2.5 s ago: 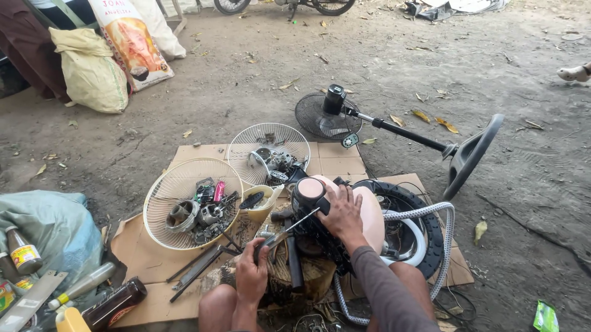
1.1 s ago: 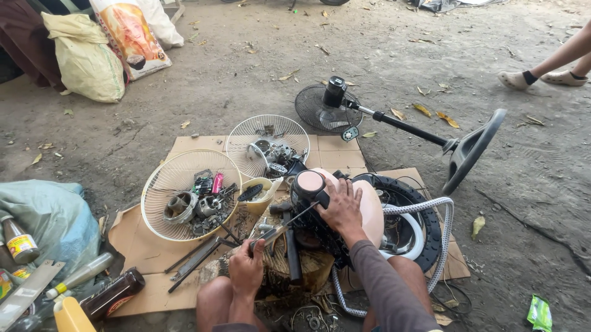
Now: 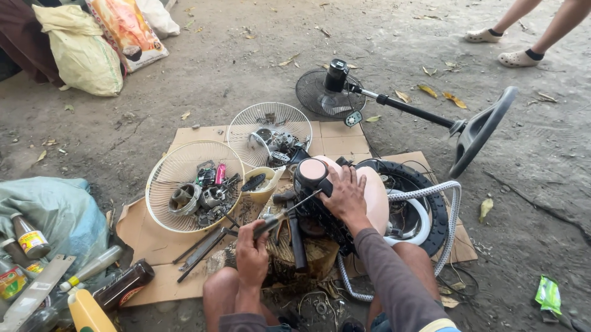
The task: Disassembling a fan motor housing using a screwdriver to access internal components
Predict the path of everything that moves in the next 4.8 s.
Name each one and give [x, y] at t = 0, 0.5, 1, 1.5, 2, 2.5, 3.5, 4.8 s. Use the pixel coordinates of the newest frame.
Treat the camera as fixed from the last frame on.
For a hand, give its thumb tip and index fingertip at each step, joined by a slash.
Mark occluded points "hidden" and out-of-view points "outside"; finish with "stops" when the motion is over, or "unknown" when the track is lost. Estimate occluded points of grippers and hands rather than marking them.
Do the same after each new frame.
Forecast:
pink and black appliance housing: [341, 199] [340, 199] [340, 199] [340, 198] [340, 198] [340, 197] [338, 195] [321, 192]
left hand: [266, 232]/[263, 222] [268, 235]/[272, 229] [268, 234]/[264, 223] [265, 233]/[258, 223] [263, 232]/[260, 227] [264, 233]/[262, 232] [263, 227]/[265, 228] [278, 232]/[273, 221]
right hand: [318, 193]/[330, 164] [317, 194]/[330, 165] [317, 194]/[330, 165] [317, 193]/[330, 165] [318, 193]/[331, 165] [318, 192]/[331, 165] [320, 193]/[331, 166] [321, 197]/[349, 161]

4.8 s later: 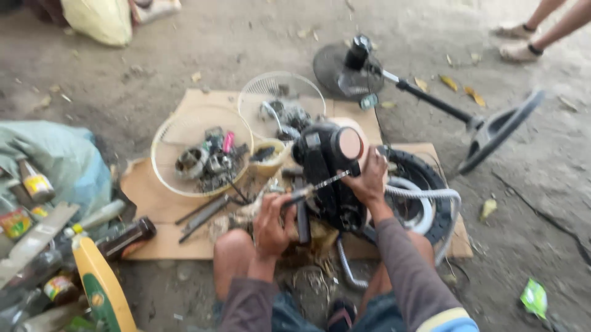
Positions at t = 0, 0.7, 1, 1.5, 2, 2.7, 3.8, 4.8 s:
left hand: [297, 206]/[293, 194] [304, 215]/[299, 198] [302, 213]/[299, 196] [304, 217]/[292, 202] [294, 209]/[299, 201] [290, 206]/[297, 202] [297, 207]/[289, 198] [298, 205]/[296, 198]

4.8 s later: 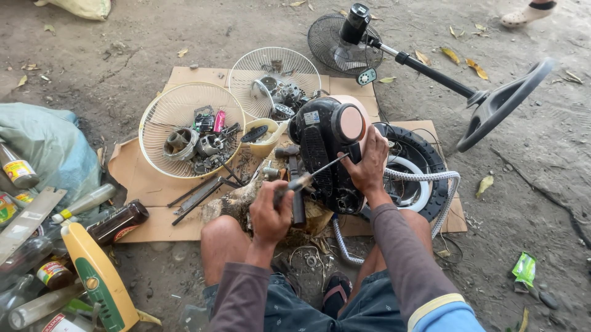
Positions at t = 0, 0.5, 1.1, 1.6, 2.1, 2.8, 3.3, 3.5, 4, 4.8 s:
left hand: [289, 190]/[287, 183] [282, 186]/[282, 185] [285, 192]/[280, 179] [277, 188]/[276, 183] [278, 189]/[273, 184] [275, 192]/[272, 180] [278, 191]/[273, 180] [281, 191]/[278, 183] [280, 189]/[276, 182] [286, 189]/[277, 183]

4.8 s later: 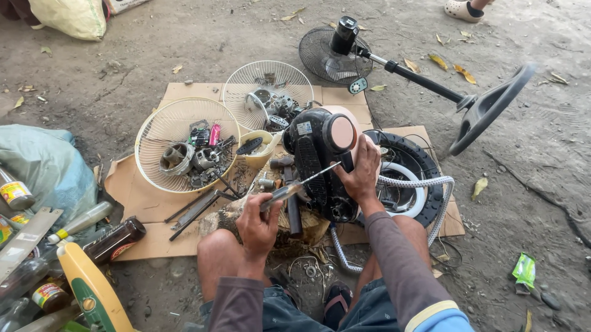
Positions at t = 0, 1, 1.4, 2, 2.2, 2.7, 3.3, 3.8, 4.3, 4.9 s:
left hand: [280, 200]/[271, 195] [275, 201]/[270, 192] [280, 199]/[270, 190] [284, 195]/[268, 186] [285, 198]/[272, 186] [283, 201]/[276, 188] [279, 196]/[282, 191] [283, 193]/[276, 176] [283, 193]/[280, 187] [283, 200]/[274, 185]

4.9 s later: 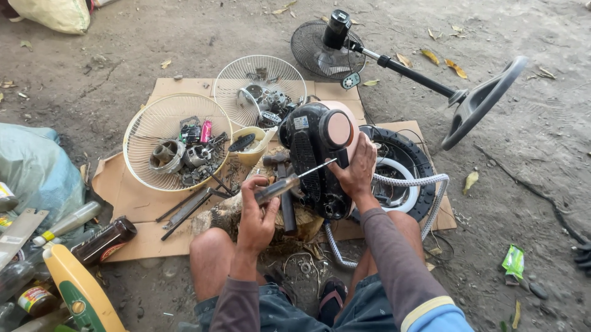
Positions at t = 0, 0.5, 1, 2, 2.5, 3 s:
long screwdriver: [297, 177] [297, 177] [297, 173] [283, 175] [275, 172] [274, 171]
left hand: [278, 197]/[268, 182] [278, 191]/[270, 182] [287, 185]/[276, 179] [311, 164]/[310, 163] [306, 160]/[305, 163] [315, 163]/[310, 152]
right hand: [323, 162]/[361, 131] [323, 162]/[362, 130] [324, 159]/[349, 129] [323, 156]/[340, 128] stops

